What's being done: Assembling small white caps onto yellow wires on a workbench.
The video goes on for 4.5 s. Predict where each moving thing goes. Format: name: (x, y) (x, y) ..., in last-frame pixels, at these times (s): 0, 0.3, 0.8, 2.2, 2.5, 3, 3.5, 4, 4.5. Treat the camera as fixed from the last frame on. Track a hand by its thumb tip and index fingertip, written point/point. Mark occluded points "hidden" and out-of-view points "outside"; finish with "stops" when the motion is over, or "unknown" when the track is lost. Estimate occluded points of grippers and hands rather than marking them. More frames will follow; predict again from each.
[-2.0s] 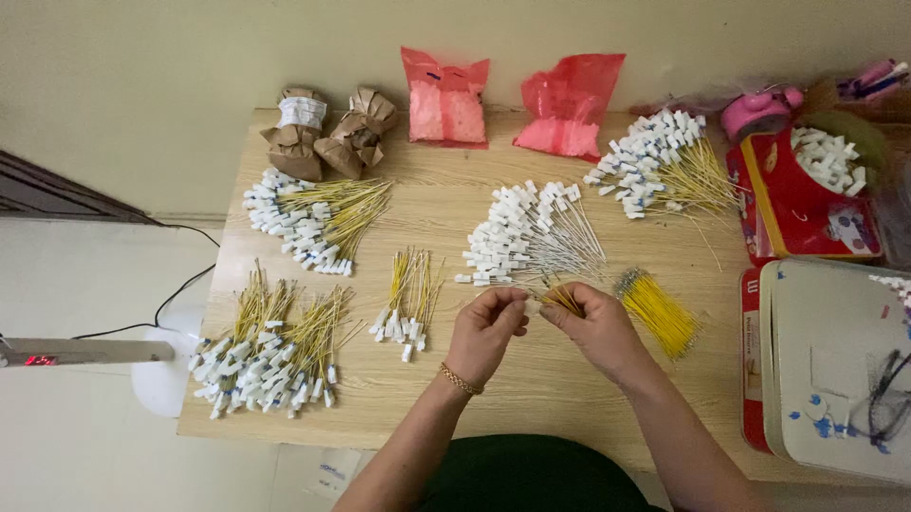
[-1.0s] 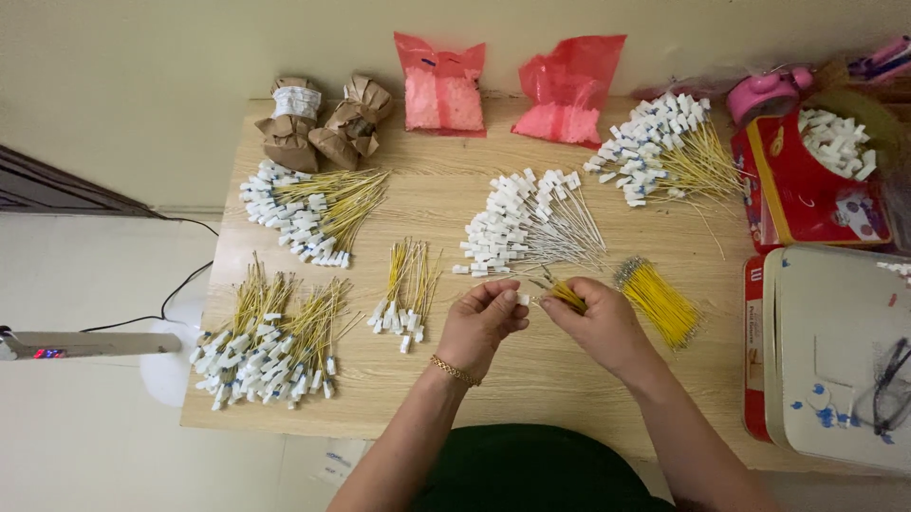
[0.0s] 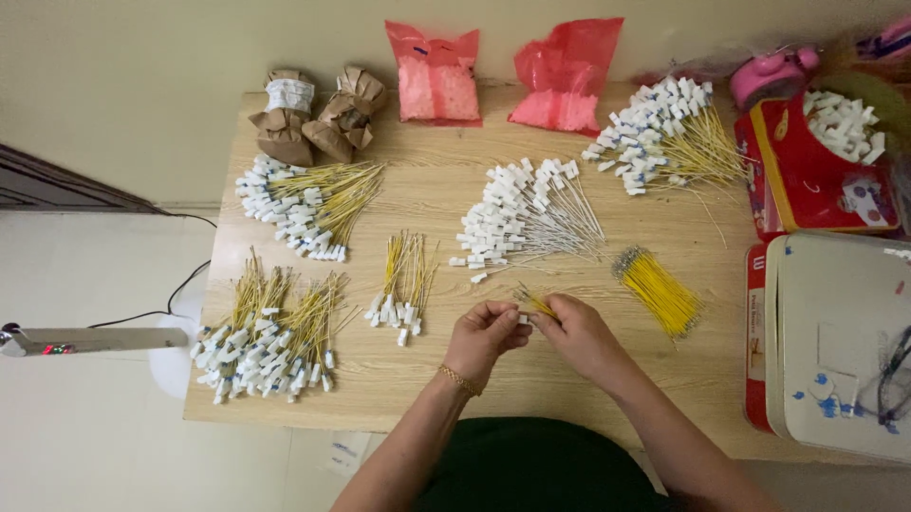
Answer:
small bunch of yellow wires: (541, 304) (593, 276) (578, 289) (542, 300) (557, 296) (566, 292) (560, 296) (557, 299) (545, 304)
white cap with wire: (524, 319) (511, 326) (490, 338) stops
white cap with wire: (478, 277) (478, 277) (482, 284) (515, 299) (522, 301) (516, 300) (517, 304) (514, 306) (522, 314)
left hand: (513, 315)/(510, 311) (495, 326)/(489, 321) (482, 294)/(477, 286) (519, 297)/(521, 295) (520, 300)/(525, 298) (505, 295)/(513, 289) (505, 297)/(511, 294) (503, 300)/(510, 296) (509, 310)/(512, 307)
right hand: (538, 317)/(543, 322) (581, 283)/(580, 293) (566, 302)/(565, 294) (539, 310)/(534, 312) (536, 309)/(534, 303) (545, 308)/(545, 302) (539, 306)/(541, 310) (540, 313)/(545, 320) (533, 318)/(539, 324)

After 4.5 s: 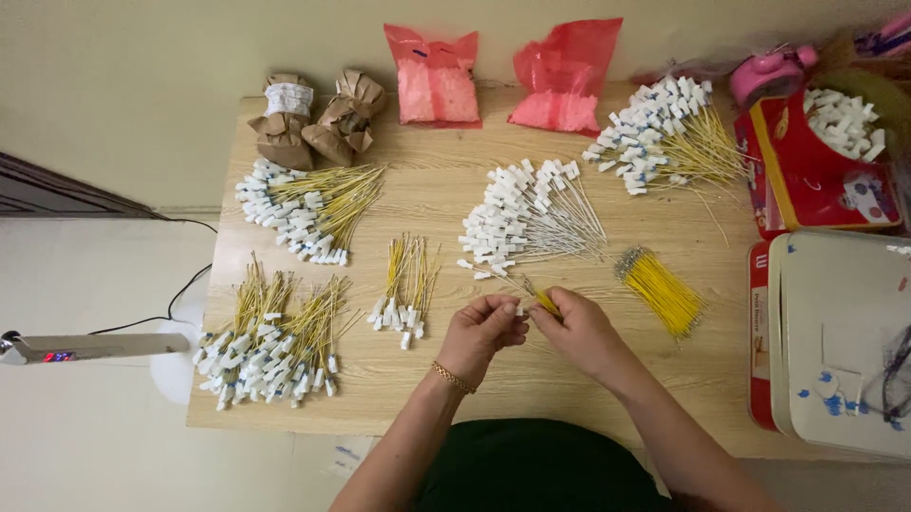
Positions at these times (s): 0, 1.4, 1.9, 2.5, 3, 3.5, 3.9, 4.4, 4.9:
small bunch of yellow wires: (545, 300) (565, 305) (531, 311) (536, 299) (548, 298) (547, 296) (539, 299) (536, 299) (532, 304)
white cap with wire: (465, 265) (471, 283) (477, 293) (512, 296) (508, 302) (507, 304) (507, 307) (507, 310) (507, 316)
left hand: (510, 306)/(513, 303) (477, 292)/(473, 285) (480, 296)/(480, 288) (513, 303)/(512, 295) (512, 307)/(513, 300) (513, 310)/(514, 293) (512, 312)/(513, 296) (512, 315)/(514, 300) (514, 326)/(513, 312)
right hand: (534, 314)/(540, 320) (551, 321)/(561, 317) (528, 324)/(536, 316) (533, 315)/(534, 318) (531, 314)/(534, 310) (535, 311)/(543, 306) (534, 314)/(536, 308) (528, 318)/(538, 317) (527, 319)/(538, 326)

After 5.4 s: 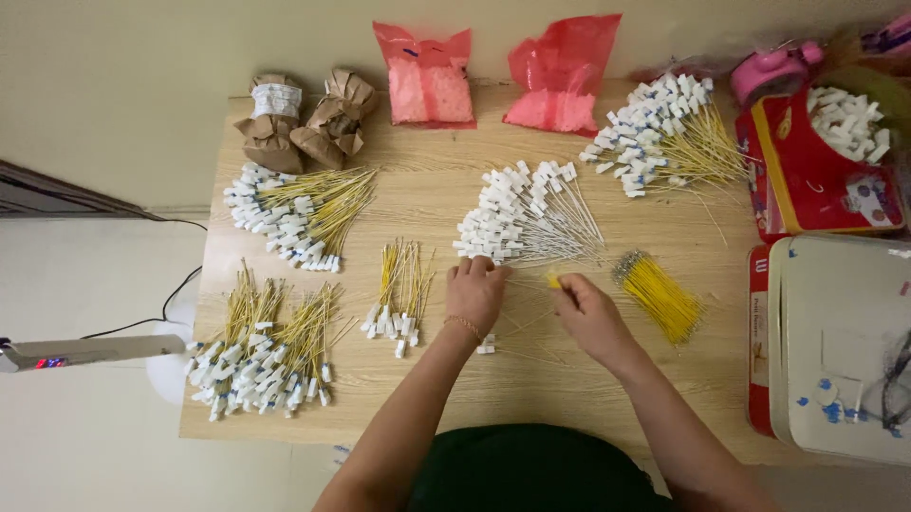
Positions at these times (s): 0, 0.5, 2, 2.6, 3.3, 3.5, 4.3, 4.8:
small bunch of yellow wires: (554, 282) (553, 291) (548, 284) (548, 299) (545, 300) (542, 293) (529, 300) (543, 285)
left hand: (499, 280)/(507, 274) (494, 281)/(492, 278) (503, 297)/(498, 278) (507, 303)/(500, 278) (504, 304)/(501, 283) (501, 300)/(496, 279) (502, 305)/(497, 290) (500, 313)/(503, 299)
right hand: (556, 296)/(551, 296) (546, 307)/(547, 304) (535, 299)/(534, 298) (535, 312)/(542, 311) (536, 315)/(538, 311) (536, 307)/(536, 303) (527, 312)/(538, 313) (546, 290)/(543, 297)

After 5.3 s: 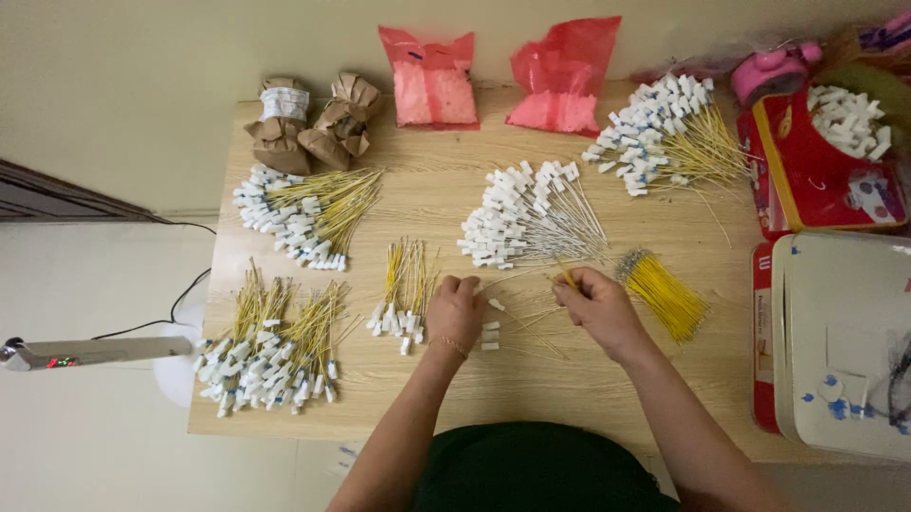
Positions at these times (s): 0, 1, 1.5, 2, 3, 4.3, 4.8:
small bunch of yellow wires: (569, 280) (552, 284) (555, 293) (548, 289) (550, 279) (569, 285) (554, 293)
white cap with wire: (477, 290) (517, 296) (510, 291) (509, 294) hidden hidden hidden
left hand: (480, 299)/(476, 285) (517, 294)/(519, 292) (506, 294)/(508, 279) (507, 296)/(506, 278) (508, 295)/(513, 287) (511, 296)/(517, 279) (502, 290)/(510, 284)
right hand: (557, 292)/(557, 284) (541, 294)/(541, 297) (540, 307)/(544, 305) (543, 307)/(543, 305) (554, 286)/(550, 289) (545, 292)/(546, 284) (538, 302)/(546, 296)

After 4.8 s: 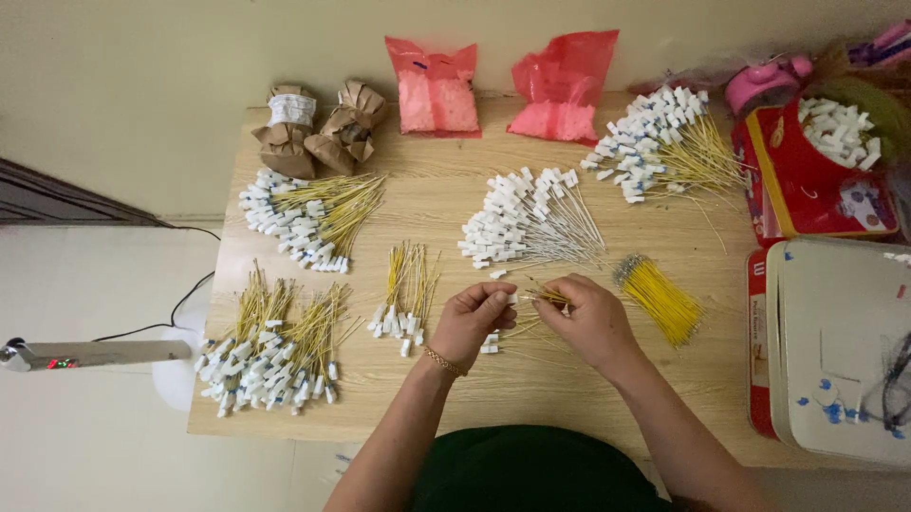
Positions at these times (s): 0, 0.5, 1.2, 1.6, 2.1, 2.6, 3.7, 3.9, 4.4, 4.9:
small bunch of yellow wires: (554, 297) (549, 301) (536, 301) (562, 282) (554, 290) (544, 299) stops
white cap with wire: (497, 273) (497, 273) (497, 273) (497, 273) (501, 282) (526, 300) (520, 303) stops
left hand: (503, 294)/(511, 289) (507, 296)/(516, 293) (510, 302)/(514, 301) (497, 308)/(492, 304) (509, 293)/(505, 281) (523, 302)/(526, 298) (516, 299)/(516, 295) (518, 302)/(520, 302) (512, 298)/(516, 292) (509, 301)/(513, 295)
right hand: (538, 307)/(546, 301) (537, 312)/(543, 306) (529, 314)/(540, 314) (565, 296)/(561, 292) (550, 300)/(550, 293) (538, 312)/(539, 304) stops

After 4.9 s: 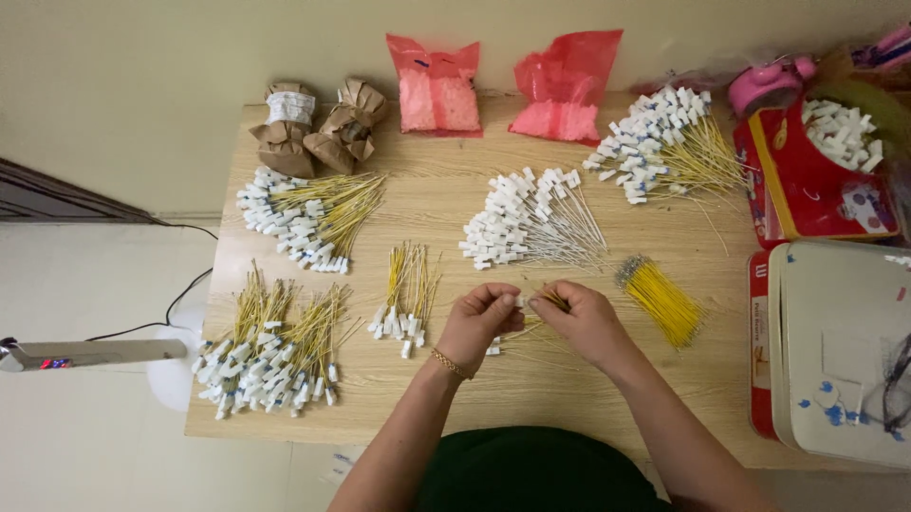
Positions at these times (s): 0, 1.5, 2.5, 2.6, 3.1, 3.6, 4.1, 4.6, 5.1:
small bunch of yellow wires: (549, 296) (574, 280) (551, 295) (550, 295) (538, 294) (536, 303) (550, 283) (565, 282) (545, 275)
white cap with wire: hidden hidden (509, 297) (504, 295) (508, 297) (510, 305) (485, 301) stops
left hand: (508, 296)/(512, 291) (514, 268)/(514, 261) (502, 297)/(504, 288) (501, 298)/(501, 285) (508, 301)/(507, 285) (508, 311)/(510, 295) (483, 301)/(486, 293) (475, 248)/(475, 236) (486, 261)/(481, 246)
right hand: (538, 307)/(537, 310) (567, 289)/(564, 290) (530, 302)/(536, 298) (532, 302)/(537, 299) (532, 305)/(530, 300) (529, 314)/(531, 311) (552, 290)/(544, 289) (559, 293)/(560, 287) (542, 287)/(544, 280)

